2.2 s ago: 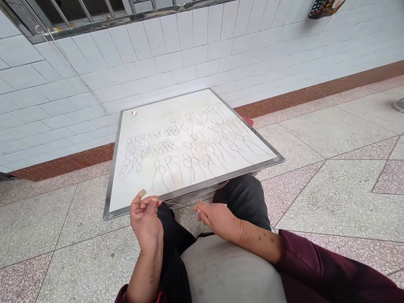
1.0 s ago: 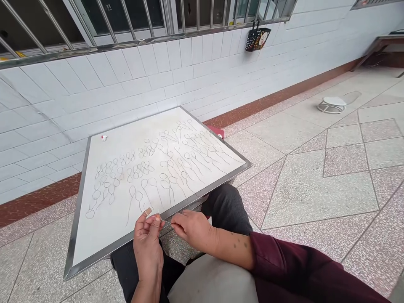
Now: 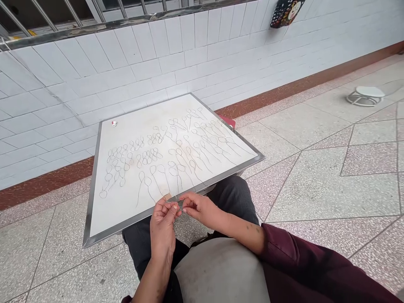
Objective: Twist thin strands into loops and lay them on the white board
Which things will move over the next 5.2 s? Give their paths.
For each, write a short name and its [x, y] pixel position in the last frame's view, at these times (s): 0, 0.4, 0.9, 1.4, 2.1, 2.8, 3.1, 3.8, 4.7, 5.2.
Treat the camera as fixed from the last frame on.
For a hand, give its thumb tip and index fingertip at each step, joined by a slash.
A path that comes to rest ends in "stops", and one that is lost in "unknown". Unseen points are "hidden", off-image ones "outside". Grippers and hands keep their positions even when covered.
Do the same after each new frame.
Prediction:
left hand: [177, 202]/[170, 196] [180, 207]/[171, 200] [177, 208]/[172, 202] [178, 206]/[173, 204] [179, 206]/[173, 201] [180, 209]/[172, 201] [181, 211]/[169, 199] [180, 210]/[167, 199] [183, 210]/[173, 200] [185, 211]/[174, 201]
right hand: [185, 212]/[178, 202] [178, 215]/[178, 208] [179, 213]/[180, 210] [178, 212]/[180, 211] [182, 209]/[184, 208] [183, 211]/[185, 212] [185, 210]/[186, 210] [186, 203]/[188, 208] [184, 206]/[187, 208] [186, 202]/[187, 207]

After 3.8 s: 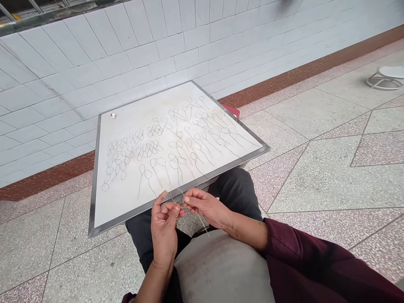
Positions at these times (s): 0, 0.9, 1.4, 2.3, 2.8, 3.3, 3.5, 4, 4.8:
left hand: [178, 204]/[166, 193] [181, 204]/[172, 193] [184, 205]/[173, 194] [186, 207]/[176, 195] [187, 206]/[179, 196] [189, 208]/[183, 195] stops
right hand: [184, 198]/[186, 202] [182, 200]/[186, 202] [184, 196]/[186, 201] [179, 196]/[180, 201] [179, 193]/[181, 199] [180, 196]/[182, 200] [179, 197]/[182, 201] [178, 201]/[182, 203] [178, 204]/[181, 205]

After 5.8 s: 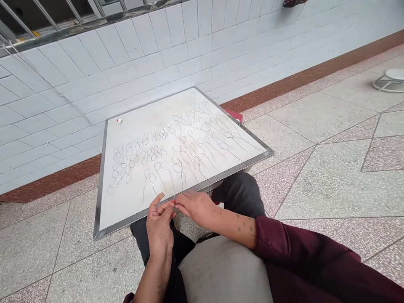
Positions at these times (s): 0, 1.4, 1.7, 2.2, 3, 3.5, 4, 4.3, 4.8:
thin wire strand: [174, 204] [172, 203] [174, 205] [173, 208] [179, 203] [199, 186] [210, 178] [211, 176] [210, 183]
left hand: [174, 200]/[163, 194] [170, 199]/[160, 195] [170, 198]/[159, 194] [162, 197]/[153, 194] [172, 195]/[162, 190] [195, 177]/[186, 174] [206, 170]/[200, 166] [210, 172]/[203, 167] [208, 181]/[201, 175]
right hand: [177, 206]/[179, 207] [183, 215]/[175, 209] [184, 216]/[176, 213] [186, 218]/[186, 221] [185, 213]/[187, 207] [204, 190]/[204, 190] [215, 180]/[214, 182] [215, 177]/[213, 173] [213, 174]/[208, 173]

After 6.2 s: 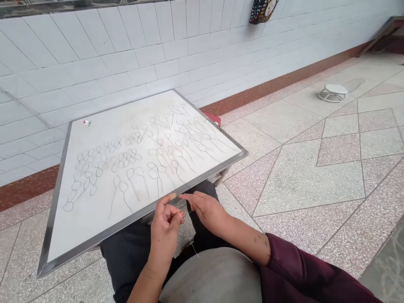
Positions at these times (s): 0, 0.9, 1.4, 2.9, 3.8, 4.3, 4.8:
thin wire strand: [183, 212] [176, 210] [171, 206] [202, 161] [197, 165] stops
left hand: [182, 210]/[174, 197] [169, 207]/[160, 198] [165, 204]/[158, 199] [184, 190]/[179, 186] [164, 203]/[159, 198] [104, 227]/[100, 224] unknown
right hand: [194, 204]/[179, 199] [177, 217]/[180, 213] [177, 216]/[174, 217] [208, 170]/[207, 171] [203, 176]/[201, 178] [186, 239]/[187, 244] [182, 235]/[181, 238]

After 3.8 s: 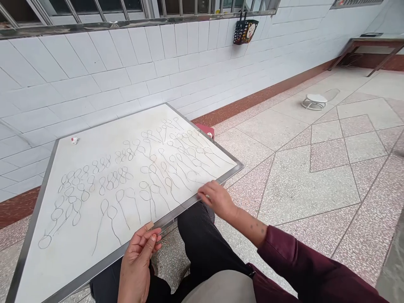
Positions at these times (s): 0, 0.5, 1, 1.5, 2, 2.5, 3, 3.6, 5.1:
thin wire strand: [76, 215] [76, 215] [76, 215] [76, 215] [76, 215] [76, 215] [71, 232] [75, 252] [133, 275]
left hand: [155, 234]/[151, 226] [84, 272]/[79, 266] unknown
right hand: [198, 195]/[197, 197] [184, 271]/[185, 276] [179, 266]/[178, 269] [180, 266]/[182, 273] [181, 267]/[182, 274] [181, 267]/[182, 274] [180, 267]/[182, 274] [150, 264]/[152, 267] [135, 290]/[122, 263]

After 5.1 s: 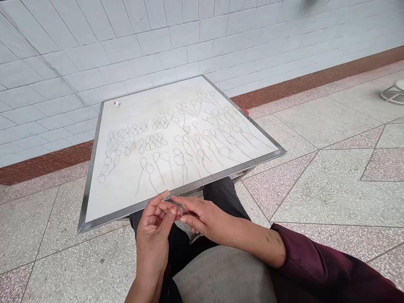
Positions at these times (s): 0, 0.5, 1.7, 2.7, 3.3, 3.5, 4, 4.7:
thin wire strand: [179, 210] [179, 211] [184, 213] [169, 212] [170, 211] [168, 215] [171, 222] [169, 214]
left hand: [176, 207]/[168, 194] [175, 207]/[168, 194] [184, 208]/[174, 194] [166, 203]/[156, 195] [159, 202]/[147, 195] [156, 202]/[145, 196] [159, 203]/[149, 196] [162, 206]/[150, 194]
right hand: [180, 220]/[169, 200] [178, 222]/[167, 201] [176, 219]/[168, 200] [177, 210]/[177, 217] [177, 217]/[177, 225] [176, 228]/[177, 233] [184, 239]/[180, 242] [184, 219]/[183, 214]

